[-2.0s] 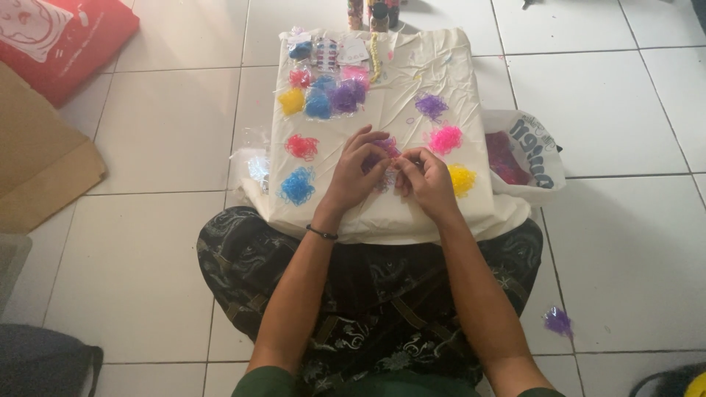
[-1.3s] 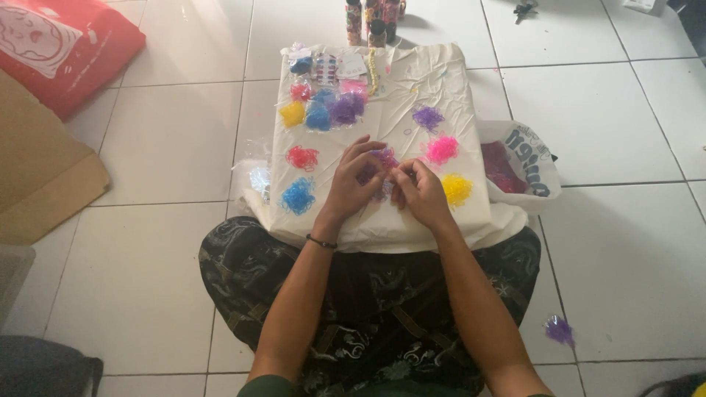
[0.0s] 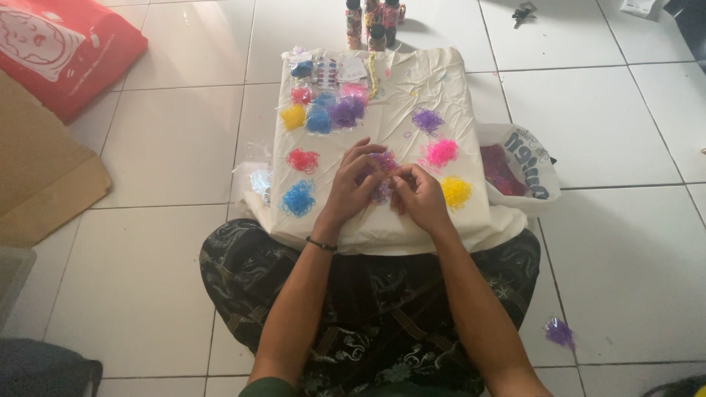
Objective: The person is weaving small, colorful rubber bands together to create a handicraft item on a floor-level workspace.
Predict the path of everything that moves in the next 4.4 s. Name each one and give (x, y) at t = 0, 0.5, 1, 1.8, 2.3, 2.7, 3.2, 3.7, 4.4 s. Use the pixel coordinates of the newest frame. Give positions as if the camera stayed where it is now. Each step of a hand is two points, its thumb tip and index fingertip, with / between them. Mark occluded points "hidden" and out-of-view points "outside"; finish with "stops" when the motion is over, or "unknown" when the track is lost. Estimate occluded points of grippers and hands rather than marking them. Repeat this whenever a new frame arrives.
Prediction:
left hand: (381, 174)/(384, 175) (387, 174)/(387, 176) (389, 175)/(389, 173) (391, 177)/(388, 174) stops

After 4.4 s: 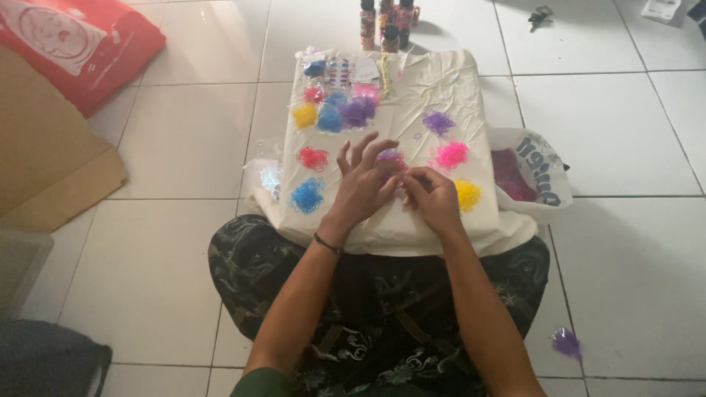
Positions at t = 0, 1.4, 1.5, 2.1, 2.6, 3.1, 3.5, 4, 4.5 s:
left hand: (404, 176)/(402, 173) (318, 178)/(314, 176) (303, 188)/(302, 186) (310, 176)/(310, 171) (408, 193)/(404, 148) (380, 163)/(390, 155) (377, 164)/(379, 148) (364, 158)/(376, 150) (368, 188)/(365, 182)
right hand: (405, 178)/(403, 178) (407, 181)/(402, 174) (407, 181)/(402, 173) (409, 181)/(405, 175) (424, 175)/(421, 167) (421, 175)/(418, 168) (420, 175)/(416, 169) (409, 177)/(409, 173) (407, 176)/(406, 174)

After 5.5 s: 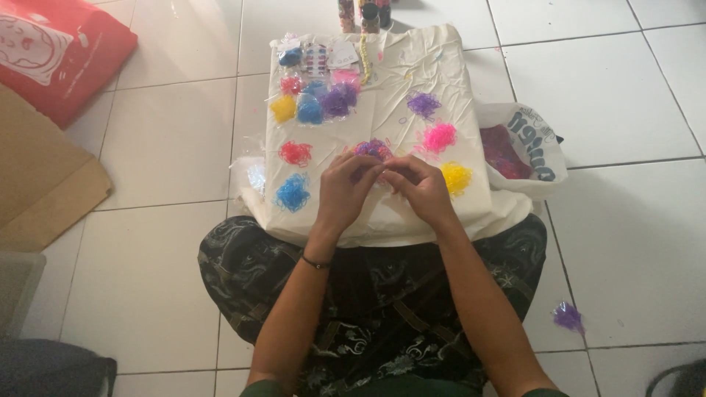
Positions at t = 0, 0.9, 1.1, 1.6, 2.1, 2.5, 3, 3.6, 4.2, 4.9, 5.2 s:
small bunch of orange-yellow rubber bands: (383, 165) (391, 165) (393, 165) (394, 167) (391, 168) (385, 170) (387, 171) (395, 164) (398, 164) (399, 164) (404, 162)
left hand: (381, 168)/(381, 165) (389, 167)/(391, 163) (390, 167)/(392, 163) (379, 162)/(380, 156) (392, 171)/(388, 164) (349, 158)/(349, 156) (294, 182)/(289, 183) (337, 191)/(330, 185) (383, 196)/(380, 201) (304, 179)/(300, 177) (382, 191)/(377, 192)
right hand: (386, 174)/(384, 165) (393, 170)/(390, 167) (396, 172)/(393, 168) (404, 169)/(400, 169) (385, 178)/(386, 175) (390, 177)/(387, 166) (395, 174)/(389, 166) (406, 164)/(398, 160) (410, 164)/(401, 161) (410, 165)/(401, 162) (415, 163)/(407, 157)

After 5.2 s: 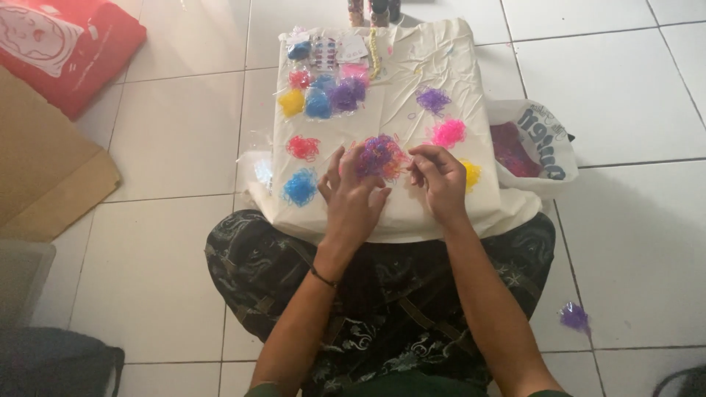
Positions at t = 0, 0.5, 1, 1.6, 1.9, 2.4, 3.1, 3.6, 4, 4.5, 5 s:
left hand: (387, 186)/(382, 187) (391, 180)/(386, 178) (303, 186)/(298, 185) (370, 187)/(348, 155) (410, 182)/(377, 131) (388, 155)/(386, 136) (360, 143)/(373, 140) (366, 171)/(357, 167) (363, 172)/(361, 167) (366, 174)/(373, 168) (378, 181)/(378, 166)

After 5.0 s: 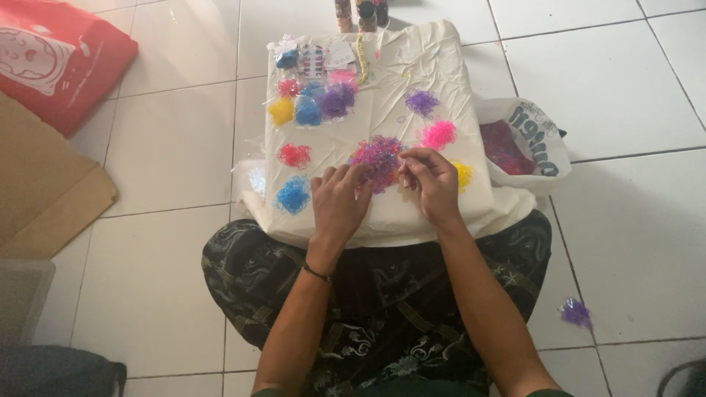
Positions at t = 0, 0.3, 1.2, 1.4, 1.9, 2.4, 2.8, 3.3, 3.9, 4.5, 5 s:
left hand: (370, 183)/(369, 169) (363, 177)/(366, 168) (288, 188)/(288, 179) (293, 188)/(290, 182) (344, 174)/(345, 162) (347, 165)/(347, 160) (343, 160)/(345, 151) (343, 157)/(352, 150) (330, 152)/(331, 148) (293, 184)/(292, 180) (322, 171)/(317, 168)

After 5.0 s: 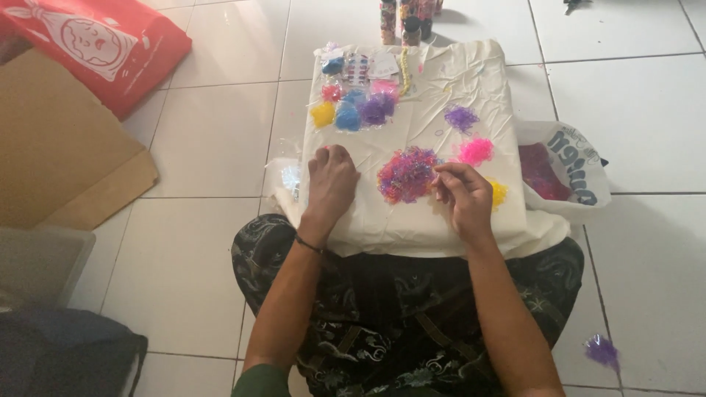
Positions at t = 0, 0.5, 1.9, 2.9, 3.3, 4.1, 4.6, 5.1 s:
left hand: (356, 175)/(350, 171) (321, 185)/(316, 185) (424, 176)/(425, 169) (423, 161)/(422, 156) (413, 157)/(413, 154) (319, 190)/(314, 189) (311, 191)/(314, 186) (388, 189)/(374, 165)
right hand: (444, 175)/(439, 168) (443, 175)/(437, 169) (452, 172)/(447, 165) (430, 172)/(427, 173) (430, 174)/(430, 167) (432, 176)/(428, 172) (432, 177)/(428, 173) (448, 168)/(439, 164)

